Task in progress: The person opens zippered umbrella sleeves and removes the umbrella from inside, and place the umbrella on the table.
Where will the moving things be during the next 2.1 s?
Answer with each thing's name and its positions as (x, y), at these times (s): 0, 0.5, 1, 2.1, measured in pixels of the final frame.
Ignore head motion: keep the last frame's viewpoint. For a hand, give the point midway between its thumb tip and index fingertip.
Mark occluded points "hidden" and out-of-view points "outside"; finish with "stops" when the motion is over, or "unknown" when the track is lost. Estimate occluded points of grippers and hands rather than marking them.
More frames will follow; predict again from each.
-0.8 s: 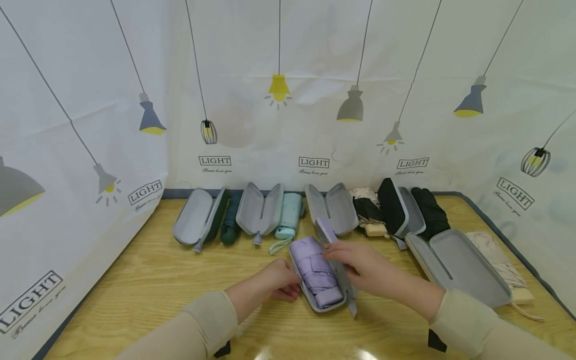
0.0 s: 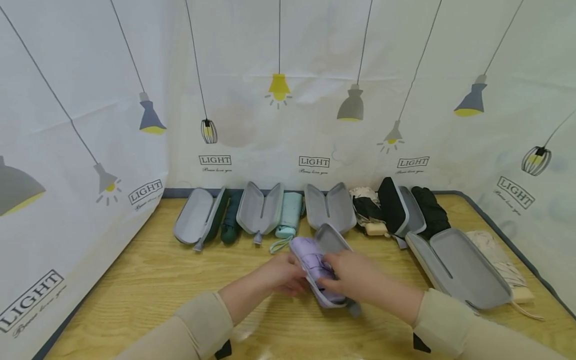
lavender folded umbrella: (317, 270) (316, 270) (315, 271) (354, 250)
left hand: (304, 269) (303, 270) (301, 271) (290, 265)
right hand: (320, 268) (315, 262) (311, 263) (354, 241)

